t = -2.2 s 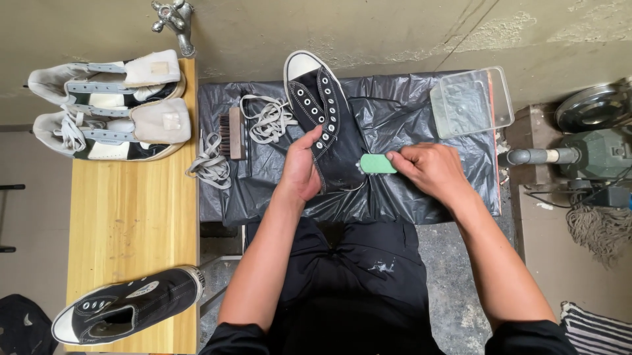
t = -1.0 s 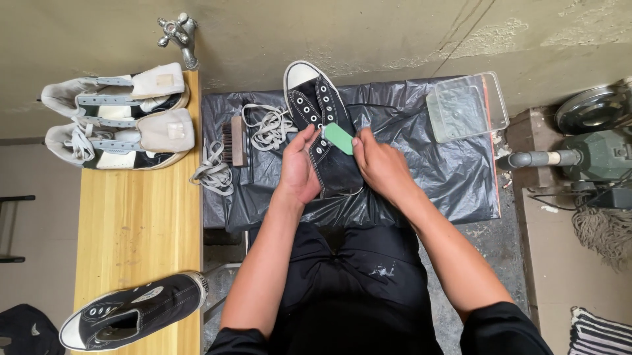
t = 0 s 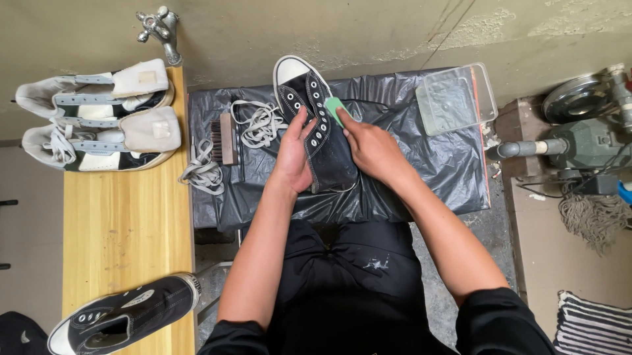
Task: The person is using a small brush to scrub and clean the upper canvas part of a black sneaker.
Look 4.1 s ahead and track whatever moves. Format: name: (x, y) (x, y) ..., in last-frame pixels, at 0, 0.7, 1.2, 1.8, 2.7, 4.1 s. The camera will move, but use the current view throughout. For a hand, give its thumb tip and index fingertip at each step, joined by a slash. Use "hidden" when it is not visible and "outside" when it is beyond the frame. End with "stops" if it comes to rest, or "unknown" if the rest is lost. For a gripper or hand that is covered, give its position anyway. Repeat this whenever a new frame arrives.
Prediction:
small green scrub brush: (338, 112) (351, 90) (350, 147) (332, 79) (335, 78) (347, 130)
left hand: (298, 108)/(323, 115) (285, 112)/(317, 119) (281, 117)/(317, 123) (294, 108)/(319, 116) stops
right hand: (346, 133)/(335, 111) (360, 108)/(351, 83) (364, 169)/(346, 146) (342, 96)/(332, 76) (346, 94)/(332, 73) (359, 146)/(344, 126)

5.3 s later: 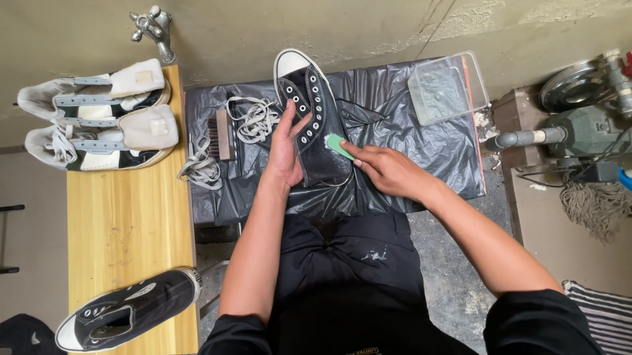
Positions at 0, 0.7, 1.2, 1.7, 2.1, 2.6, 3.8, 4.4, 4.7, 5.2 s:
small green scrub brush: (342, 148) (330, 105) (352, 156) (326, 108) (339, 165) (327, 86) (332, 101) (359, 86) (329, 79) (346, 157)
right hand: (359, 162)/(340, 145) (345, 123)/(331, 103) (370, 163)/(349, 148) (340, 127)/(326, 107) (357, 176)/(334, 160) (339, 106)/(326, 84) (349, 118)/(335, 99) (372, 108)/(359, 83) (343, 98)/(328, 77) (366, 170)/(347, 154)

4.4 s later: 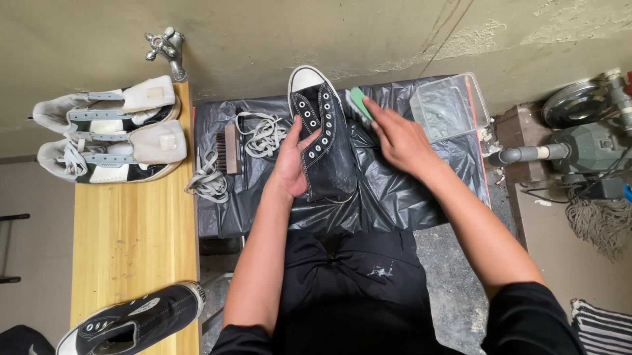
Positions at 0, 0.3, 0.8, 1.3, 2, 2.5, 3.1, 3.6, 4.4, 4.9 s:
small green scrub brush: (362, 105) (333, 98) (350, 174) (340, 112) (357, 114) (339, 114) (353, 149) (342, 129) (340, 110) (349, 170)
left hand: (283, 120)/(316, 129) (288, 114)/(324, 126) (286, 117)/(323, 127) (294, 116)/(332, 129) (287, 117)/(326, 129) (290, 112)/(327, 125) (285, 111)/(324, 123) (291, 116)/(329, 129) (294, 116)/(332, 132) (291, 118)/(331, 134)
right hand: (375, 126)/(362, 102) (347, 116)/(332, 96) (370, 187)/(351, 171) (356, 129)/(341, 111) (370, 132)/(356, 110) (355, 130)/(339, 111) (373, 163)/(356, 148) (356, 147)/(340, 125) (354, 125)/(341, 103) (366, 185)/(348, 168)

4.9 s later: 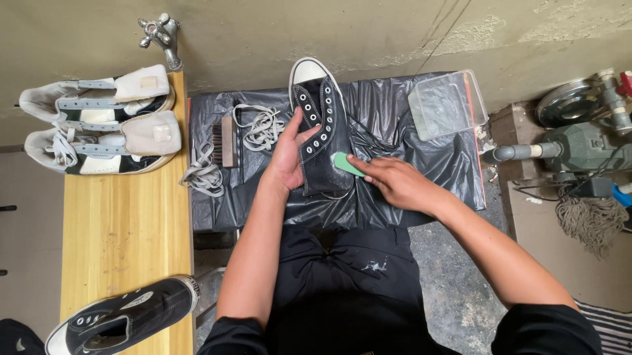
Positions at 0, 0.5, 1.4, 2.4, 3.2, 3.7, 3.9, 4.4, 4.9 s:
small green scrub brush: (350, 165) (339, 106) (350, 100) (345, 96) (359, 101) (345, 138) (342, 164) (347, 104) (345, 160)
right hand: (367, 180)/(349, 162) (354, 123)/(341, 103) (363, 117)/(353, 93) (358, 113)/(349, 89) (372, 121)/(362, 97) (363, 157)/(352, 135) (362, 182)/(349, 161) (361, 123)/(352, 99) (364, 180)/(350, 156)

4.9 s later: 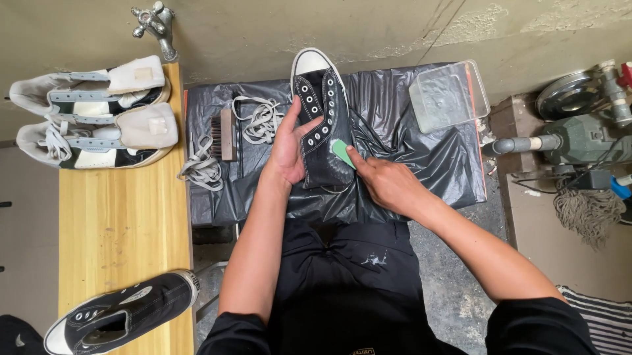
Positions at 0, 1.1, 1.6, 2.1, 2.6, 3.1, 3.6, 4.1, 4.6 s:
small green scrub brush: (346, 154) (349, 160) (364, 132) (348, 155) (366, 134) (341, 154) (353, 113) (338, 165) (346, 117)
left hand: (292, 99)/(332, 119) (314, 135)/(322, 129) (325, 132)/(333, 133) (308, 135)/(314, 141) (310, 137)/(316, 143) (318, 133)/(325, 138) (308, 138)/(316, 141) (315, 136)/(325, 139) (309, 138)/(319, 138)
right hand: (365, 175)/(351, 151) (362, 184)/(354, 157) (376, 158)/(365, 129) (360, 178)/(350, 152) (375, 151)/(363, 124) (355, 177)/(344, 156) (366, 130)/(356, 109) (358, 185)/(341, 162) (362, 136)/(350, 115)

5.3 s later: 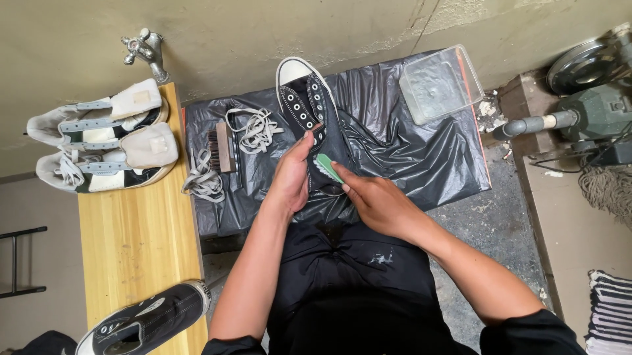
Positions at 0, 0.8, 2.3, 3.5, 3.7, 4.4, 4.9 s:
small green scrub brush: (330, 170) (336, 145) (321, 178) (336, 107) (333, 132) (322, 177) (336, 122)
left hand: (306, 132)/(316, 128) (302, 140)/(307, 139) (307, 134)/(314, 121) (304, 134)/(317, 123) (303, 133)/(312, 121) (299, 133)/(305, 123) (302, 134)/(318, 127)
right hand: (349, 189)/(332, 167) (349, 168)/(338, 141) (339, 200)/(325, 177) (347, 125)/(336, 105) (344, 150)/(332, 130) (339, 200)/(324, 175) (348, 140)/(335, 119)

